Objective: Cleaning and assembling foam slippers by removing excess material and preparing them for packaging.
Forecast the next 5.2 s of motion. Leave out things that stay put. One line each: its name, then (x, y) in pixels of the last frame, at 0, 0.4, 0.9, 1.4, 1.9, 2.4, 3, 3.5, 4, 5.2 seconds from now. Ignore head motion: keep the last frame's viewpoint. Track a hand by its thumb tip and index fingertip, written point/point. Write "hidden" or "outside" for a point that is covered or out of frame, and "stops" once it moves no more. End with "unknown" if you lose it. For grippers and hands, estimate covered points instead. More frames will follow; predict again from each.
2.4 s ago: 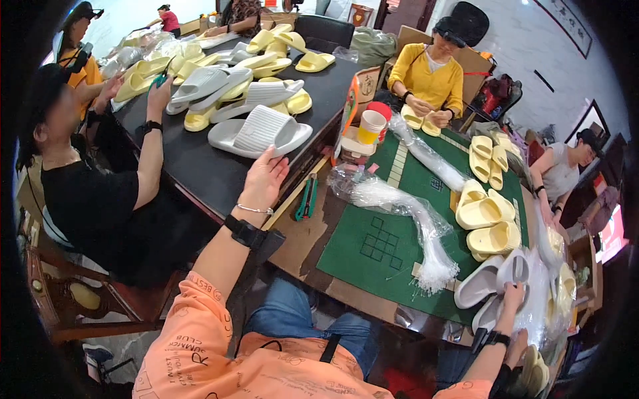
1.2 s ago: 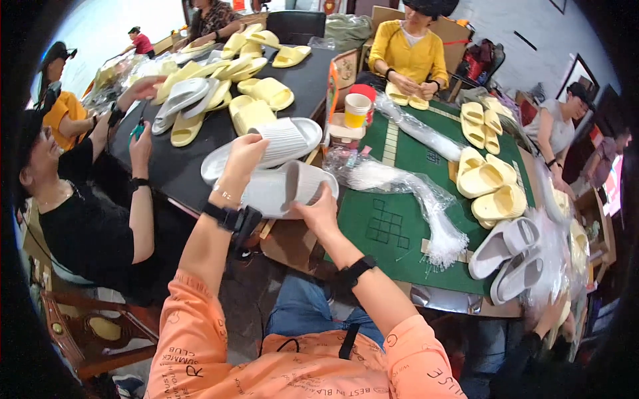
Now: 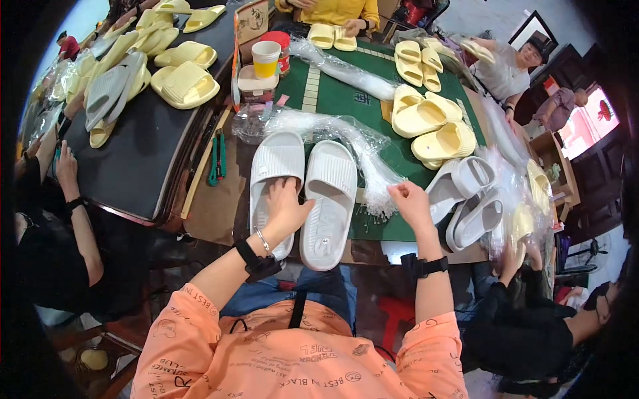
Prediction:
thin clear plastic tie: (391, 190) (398, 187) (410, 167) (445, 190) (345, 185) (285, 183) (296, 171) (294, 177) (330, 176) (322, 169)
left hand: (312, 203)/(295, 184) (358, 219)/(362, 195) (376, 202)/(382, 182) (365, 186)/(370, 163) (352, 183)/(367, 181) (287, 143)/(290, 145) (296, 149)/(293, 152) (292, 142)/(295, 141) (328, 142)/(330, 140) (326, 152)/(326, 153)
right hand: (394, 190)/(398, 193) (399, 187)/(402, 190) (429, 175)/(423, 177) (476, 190)/(471, 202) (543, 277)/(544, 284) (289, 207)/(280, 198) (281, 171)/(277, 166) (316, 220)/(306, 203) (342, 219)/(334, 212) (321, 186)/(318, 186)

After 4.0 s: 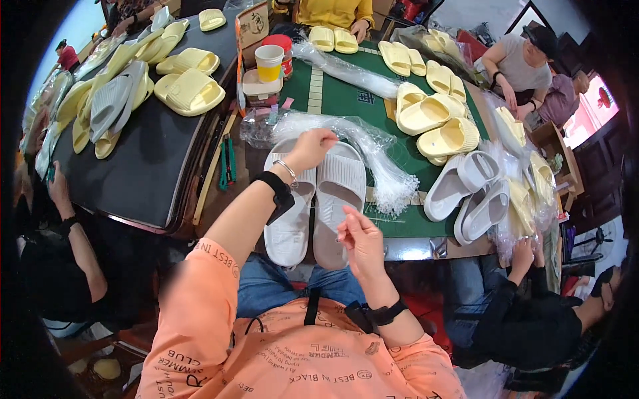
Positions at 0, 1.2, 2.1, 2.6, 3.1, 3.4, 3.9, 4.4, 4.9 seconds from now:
thin clear plastic tie: (337, 175) (328, 168) (312, 138) (317, 141) stops
left hand: (333, 141)/(335, 140) (331, 151)/(331, 152) (300, 123)/(308, 123) (312, 143)/(311, 142) (311, 140)/(313, 140) (311, 139)/(316, 140) (313, 139)/(319, 141) stops
right hand: (352, 217)/(343, 210) (328, 185)/(326, 186) (316, 143)/(314, 142) (321, 141)/(319, 143) (331, 142)/(330, 143) (324, 143)/(324, 145) stops

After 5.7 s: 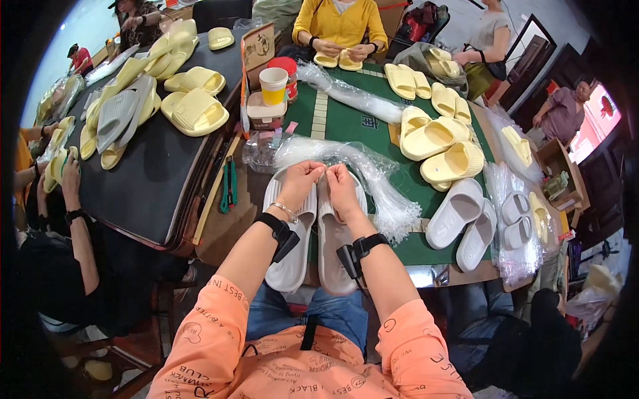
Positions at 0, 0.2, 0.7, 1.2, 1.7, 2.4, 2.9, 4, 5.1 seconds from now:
gray foam slipper: (290, 229) (290, 229) (290, 229) (292, 231) (300, 232) (486, 222) (482, 217) (481, 230) (481, 230)
gray foam slipper: (339, 231) (339, 231) (339, 231) (344, 224) (349, 217) (473, 197) (457, 201) stops
yellow foam slipper: (196, 110) (196, 110) (196, 110) (196, 110) (196, 110) (196, 110) (200, 106) (189, 162) (283, 201)
yellow foam slipper: (196, 123) (196, 123) (196, 123) (196, 123) (196, 123) (196, 123) (205, 114) (209, 171) (333, 218)
left hand: (322, 169)/(325, 168) (322, 169)/(325, 169) (311, 169)/(314, 167) (303, 154)/(305, 158) (280, 154)/(285, 146) (203, 129)/(196, 137) (204, 107)/(198, 123) (220, 170)/(221, 167) (302, 191)/(305, 197)
right hand: (328, 171)/(327, 174) (327, 172)/(326, 175) (321, 165)/(318, 173) (294, 235)/(297, 217) (300, 235)/(308, 229) (494, 183)/(500, 182) (456, 181)/(463, 166) (248, 168)/(242, 168) (380, 194)/(379, 189)

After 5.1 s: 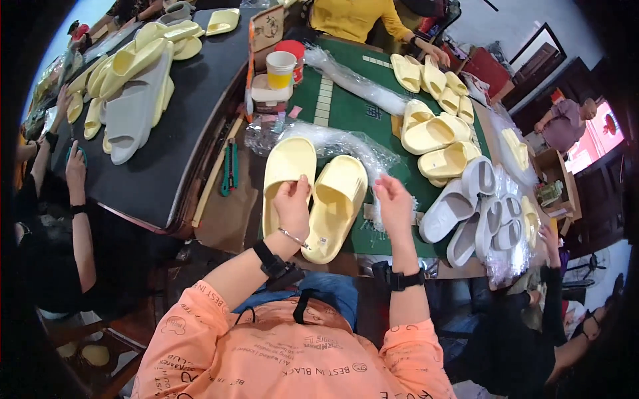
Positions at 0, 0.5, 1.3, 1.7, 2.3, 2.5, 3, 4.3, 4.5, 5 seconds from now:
yellow foam slipper: (288, 190) (296, 181) (296, 211) stops
thin clear plastic tie: hidden (407, 211) (451, 213) (375, 203) (304, 192) (301, 184) (310, 188) (339, 185) (339, 185) (335, 154)
left hand: (304, 178)/(307, 183) (315, 198)/(301, 183) (386, 197)/(385, 180) (384, 198)/(386, 180) (305, 146)/(306, 151) (304, 154)/(303, 162) (306, 165)/(308, 167) (342, 169)/(344, 173) (342, 169)/(342, 171) (334, 151)/(336, 153)
right hand: (380, 186)/(380, 181) (405, 218)/(410, 211) (476, 220)/(470, 223) (558, 357)/(547, 361) (306, 199)/(298, 201) (296, 189)/(293, 191) (302, 210)/(300, 204) (337, 195)/(337, 199) (336, 193)/(333, 195) (337, 160)/(340, 159)

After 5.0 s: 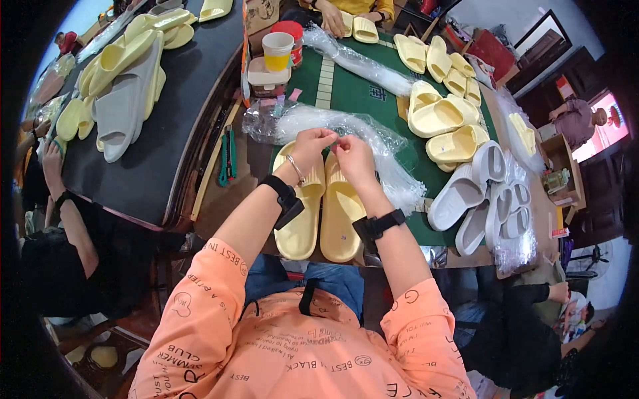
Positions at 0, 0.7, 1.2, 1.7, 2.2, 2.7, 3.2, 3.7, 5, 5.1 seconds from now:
yellow foam slipper: (299, 200) (299, 200) (299, 200) (299, 200) (299, 200) (299, 200) (299, 200) (299, 200) (494, 159) (485, 154)
yellow foam slipper: (342, 204) (342, 204) (342, 204) (342, 204) (342, 204) (342, 204) (342, 204) (342, 204) (507, 191) (500, 186)
left hand: (336, 135)/(338, 137) (322, 125)/(325, 126) (325, 135)/(329, 134) (327, 134)/(332, 134) (327, 136)/(330, 135) (328, 138)/(330, 138) (330, 137)/(332, 138) (323, 142)/(326, 141) (230, 92)/(232, 81) (191, 92)/(188, 81)
right hand: (339, 144)/(342, 143) (327, 138)/(326, 139) (335, 138)/(335, 139) (331, 141)/(331, 144) (333, 142)/(333, 143) (333, 143)/(333, 144) (334, 141)/(334, 142) (341, 147)/(342, 146) (500, 163)/(504, 156) (490, 161)/(498, 154)

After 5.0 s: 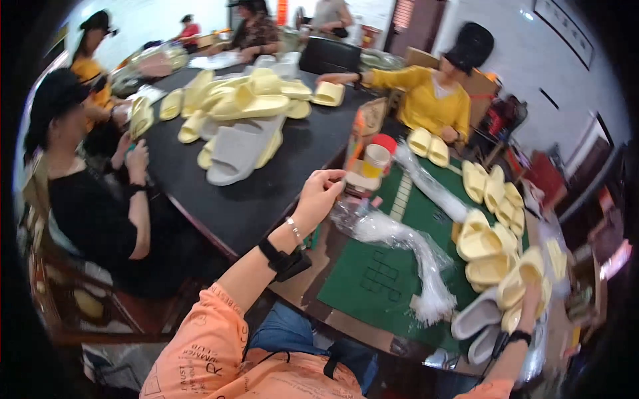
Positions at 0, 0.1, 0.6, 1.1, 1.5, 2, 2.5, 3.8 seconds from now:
yellow foam slipper: (250, 106) (250, 106) (242, 106) (273, 80) (365, 94) (352, 254) (349, 276) (344, 273)
yellow foam slipper: (263, 86) (263, 86) (259, 86) (256, 69) (385, 185) (394, 292) (384, 296) (382, 290)
left hand: (335, 185)/(337, 176) (304, 171)/(302, 160) (264, 110)/(258, 105) (280, 95)/(270, 93) (341, 143)/(328, 117) (336, 286)/(333, 275) (336, 303)/(338, 284) (409, 316)/(427, 304)
right hand: (525, 283)/(530, 276) (517, 281)/(525, 275) (521, 297)/(529, 290) (489, 287)/(496, 274) (411, 281)/(435, 249) (391, 309)/(397, 298) (384, 314)/(389, 304) (487, 312)/(480, 309)

